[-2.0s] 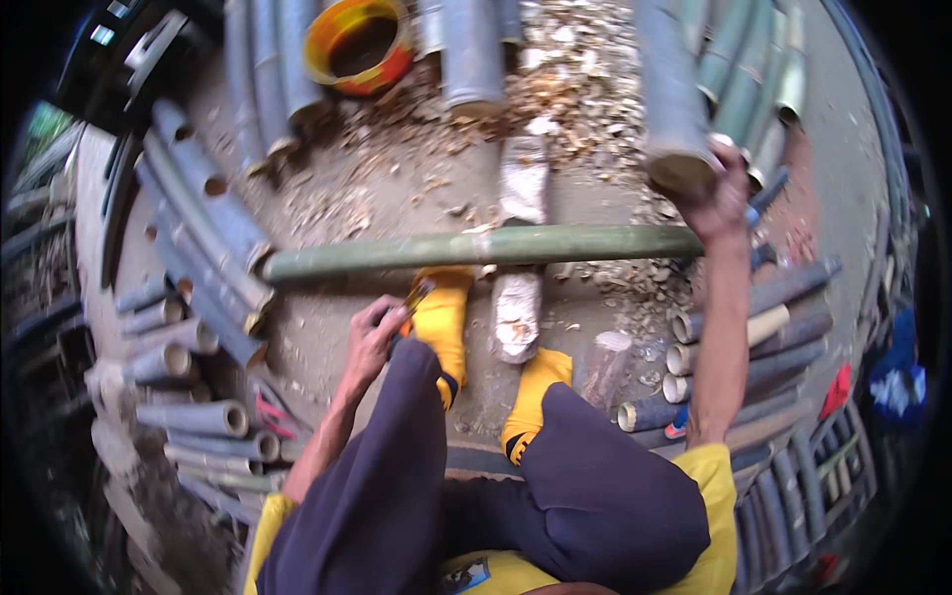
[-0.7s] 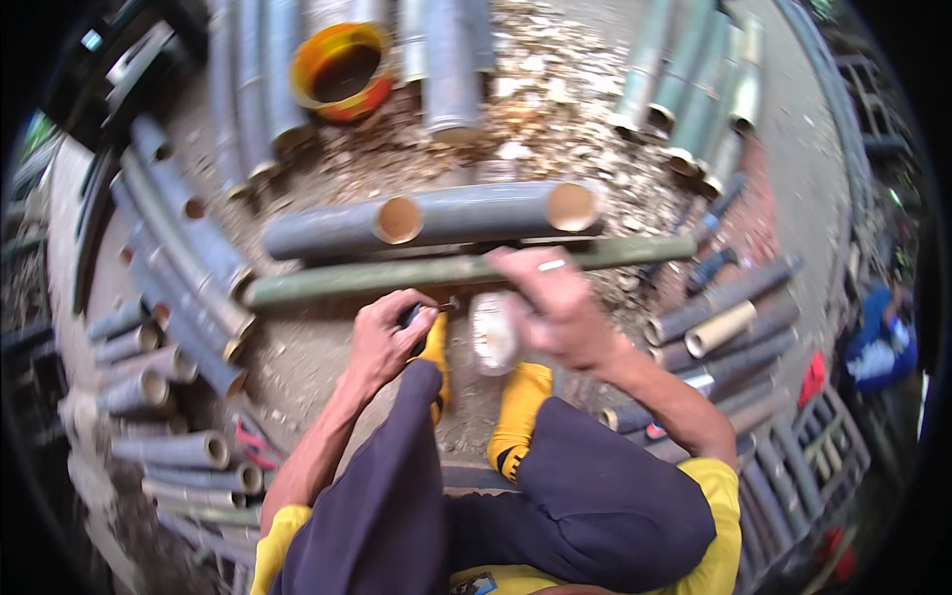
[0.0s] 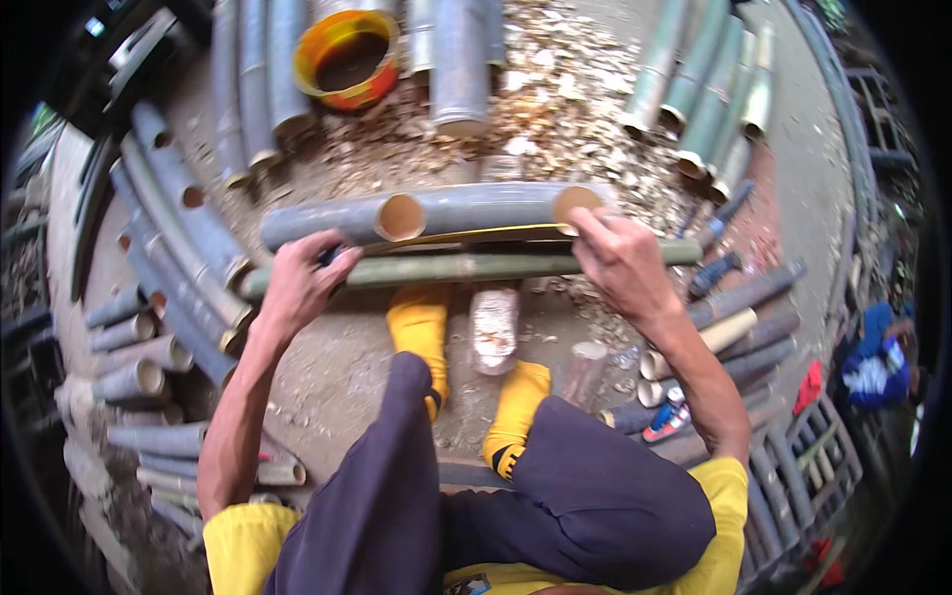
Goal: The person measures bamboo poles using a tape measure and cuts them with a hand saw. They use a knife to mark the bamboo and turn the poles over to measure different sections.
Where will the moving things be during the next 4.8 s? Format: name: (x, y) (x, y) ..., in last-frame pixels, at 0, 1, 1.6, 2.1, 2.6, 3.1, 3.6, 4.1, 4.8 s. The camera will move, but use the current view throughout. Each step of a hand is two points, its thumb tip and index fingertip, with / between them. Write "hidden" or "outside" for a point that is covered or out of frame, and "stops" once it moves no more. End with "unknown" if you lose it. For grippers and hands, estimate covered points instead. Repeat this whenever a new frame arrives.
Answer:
grey bamboo tube with two holes: (443, 213) (428, 209) (426, 210) (425, 209) (424, 208) (428, 208) (447, 212) (656, 147) (649, 43)
black and orange tape measure: (327, 256) (346, 224) (349, 226) (349, 225) (349, 224) (351, 223) (315, 307) (331, 319) (404, 330)
left hand: (355, 254)/(350, 255) (366, 223)/(342, 208) (362, 220)/(342, 210) (360, 222)/(341, 212) (360, 221)/(344, 208) (364, 224)/(345, 214) (328, 269)/(333, 284) (341, 279)/(352, 290) (426, 302)/(411, 316)
right hand: (582, 238)/(579, 226) (610, 212)/(610, 208) (610, 214)/(609, 208) (610, 215)/(610, 207) (610, 215)/(612, 208) (615, 222)/(612, 212) (567, 249)/(558, 180) (669, 302)/(710, 261) (698, 202)/(688, 196)

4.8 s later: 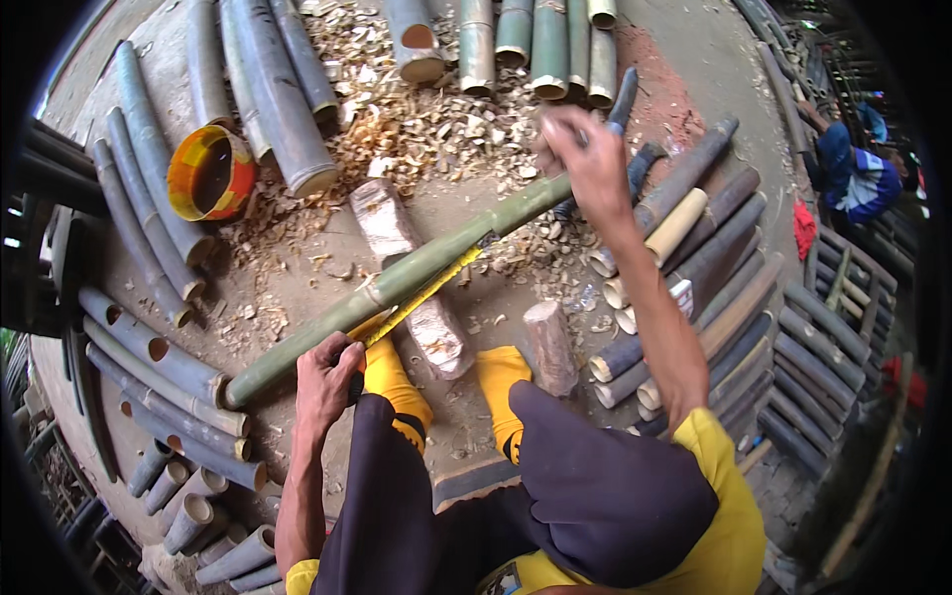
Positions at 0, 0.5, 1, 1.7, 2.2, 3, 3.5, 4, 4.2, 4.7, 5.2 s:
long green bamboo pole: (399, 281) (399, 281) (414, 261) (408, 272) (408, 271) (412, 271) (403, 271) (410, 273) (410, 273) (409, 272) (419, 246)
black and orange tape measure: (351, 379) (430, 312) (365, 335) (353, 343) (355, 339) (355, 342) (351, 340) (353, 391) (336, 422) (324, 406) (324, 406)
curved knife with black handle: (643, 167) (643, 167) (643, 167) (673, 176) (509, 215) (495, 225) (536, 91) (658, 166) (647, 168) (644, 177) (644, 177)
left hand: (356, 348)/(354, 365) (448, 299)/(438, 317) (369, 316)/(341, 296) (355, 319)/(332, 308) (360, 314)/(340, 305) (360, 316)/(339, 307) (354, 311)/(334, 303) (365, 374)/(356, 385) (338, 405)/(331, 415) (331, 340)/(321, 305) (341, 296)/(340, 267)
right hand: (545, 123)/(536, 123) (565, 216)/(566, 212) (596, 166)/(595, 169) (674, 157)/(672, 158) (523, 217)/(530, 207) (504, 236)/(522, 216) (533, 102)/(544, 108) (652, 140)/(680, 127) (637, 145)/(664, 137) (468, 341)/(487, 286) (487, 345)/(495, 300)

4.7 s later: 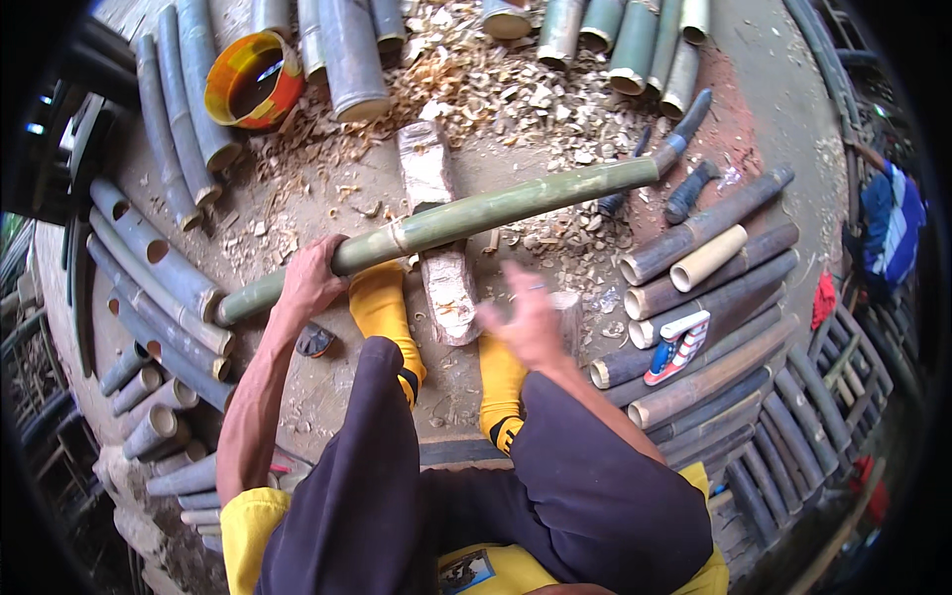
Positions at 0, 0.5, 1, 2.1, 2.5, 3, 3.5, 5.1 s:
long green bamboo pole: (439, 226) (456, 203) (445, 197) (444, 191) (454, 206) (455, 204) (461, 201) (473, 195)
hand saw with stars-and-stripes handle: (707, 324) (707, 324) (707, 324) (740, 371) (557, 327) (563, 355) (557, 365) (699, 384)
left hand: (340, 276)/(339, 239) (362, 234)/(368, 204) (287, 208)/(299, 131) (478, 207)/(473, 169) (501, 190)/(485, 179) (510, 192)/(490, 179) (504, 197)/(483, 186) (331, 131)/(346, 102)
right hand: (480, 311)/(514, 261) (499, 320)/(519, 277) (644, 376)/(668, 365) (676, 442)/(711, 431) (563, 406)/(583, 376) (557, 429)/(583, 402) (546, 423)/(568, 398) (597, 379)/(641, 358)

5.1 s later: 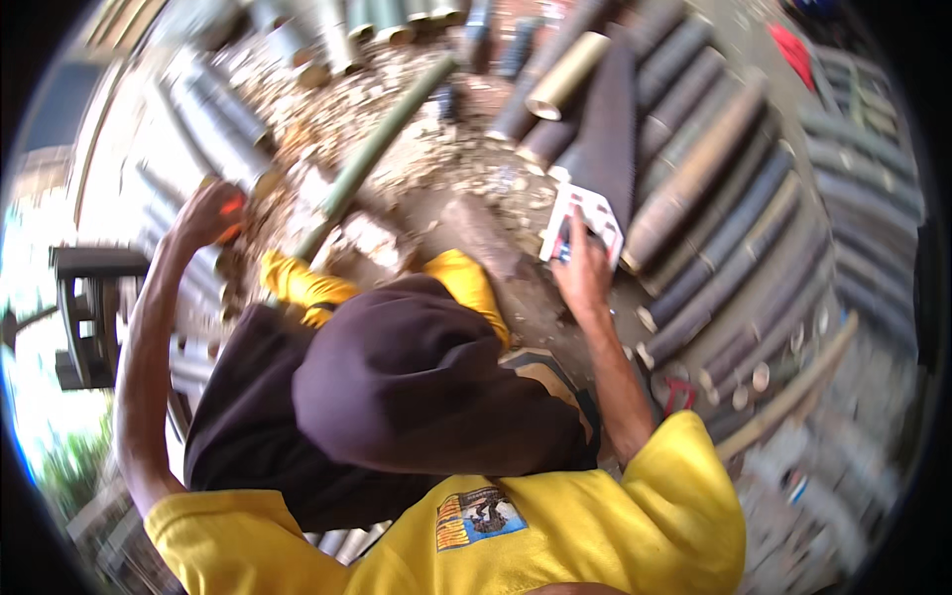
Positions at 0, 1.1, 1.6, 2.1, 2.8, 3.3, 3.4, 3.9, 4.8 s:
long green bamboo pole: (339, 193) (291, 249) (277, 271) (252, 291) (230, 300) (230, 298) (227, 296) (157, 321) (99, 325)
hand saw with stars-and-stripes handle: (602, 171) (571, 109) stops
pale grey-green bamboo pole: (167, 189) (167, 189) (167, 189) (167, 189) (167, 189) (152, 179) (157, 176) (158, 195) (185, 226)
left hand: (226, 222)/(226, 204) (315, 312)/(300, 299) (306, 336)/(296, 332) (291, 337)/(285, 337) (278, 344)/(275, 348) (274, 341)/(270, 343) (272, 338)/(268, 341) (184, 387)/(173, 380) (85, 380)/(75, 354)
right hand: (548, 252)/(565, 203) (359, 191)/(351, 170) (294, 133)/(287, 116) (258, 195)/(242, 188) (254, 148)/(243, 136) (224, 192)/(220, 186) (225, 193)/(222, 188) (291, 171)/(265, 160) (364, 194)/(324, 183)

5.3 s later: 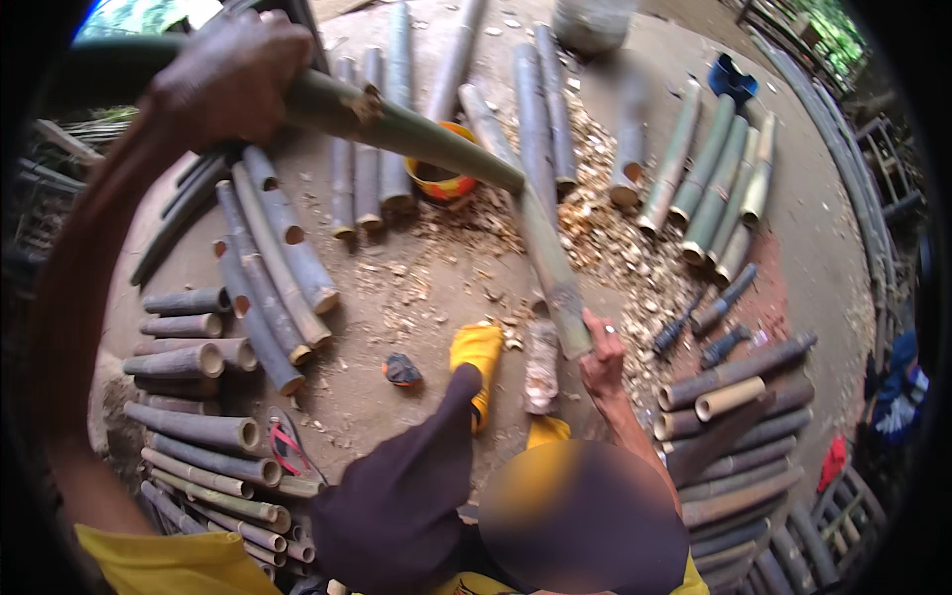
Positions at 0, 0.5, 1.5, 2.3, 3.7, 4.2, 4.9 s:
long green bamboo pole: (350, 109) (417, 182) (485, 301) (546, 323) (551, 321) (539, 317) (513, 326)
pale grey-green bamboo pole: (533, 220) (511, 177) stops
long notched wooden block: (541, 342) (541, 342) (541, 342) (541, 342) (541, 342) (545, 340) (572, 334)
left hand: (271, 115)/(294, 91) (337, 230)/(342, 190) (497, 292)/(502, 296) (563, 311)/(567, 322) (482, 322)/(503, 292) (502, 326)/(512, 298) (510, 344)/(517, 310)
right hand: (604, 344)/(600, 310) (541, 285)/(539, 260) (643, 403)/(654, 369) (717, 366)/(727, 338) (704, 362)/(700, 350) (528, 374)/(573, 351) (554, 378)/(596, 358)

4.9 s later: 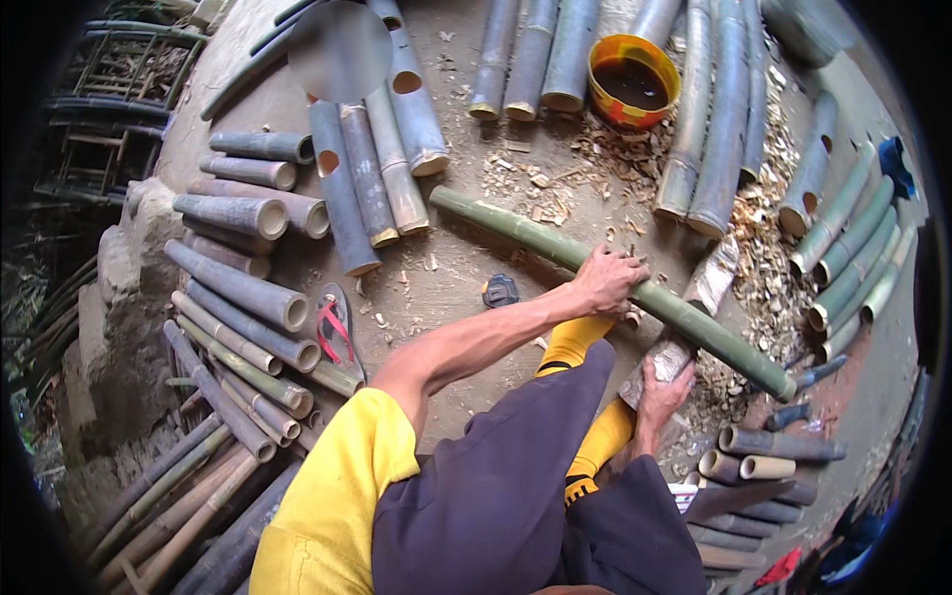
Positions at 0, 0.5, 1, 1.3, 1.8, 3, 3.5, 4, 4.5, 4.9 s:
long green bamboo pole: (632, 286) (647, 285) (683, 299) (683, 299) (683, 299) (659, 279) (657, 277) stops
black and orange tape measure: (500, 292) (500, 292) (506, 288) (510, 287) (671, 355) (623, 287) (622, 286) (620, 287) (621, 288) (646, 327)
curved knife with black handle: (788, 415) (788, 415) (788, 415) (788, 415) (788, 415) (790, 430) (769, 399) (730, 339) (727, 332) (819, 408)
long notched wooden block: (684, 324) (684, 332) (700, 341) stops
left hand: (623, 306)/(645, 273) (586, 269)/(609, 241) (550, 290)/(566, 264) (510, 297)/(519, 274) (658, 359)/(657, 335) (637, 282)/(624, 247) (638, 283)/(624, 247) (637, 280)/(622, 247) (636, 283)/(623, 248) (653, 337)/(646, 318)
right hand: (648, 361)/(693, 360) (641, 359)/(685, 357) (661, 369)/(697, 362) (680, 389)/(701, 375) (708, 389)/(710, 384) (804, 417)/(804, 420) (776, 386)/(771, 383) (725, 347)/(737, 345) (727, 340)/(739, 337) (844, 399)/(838, 386)

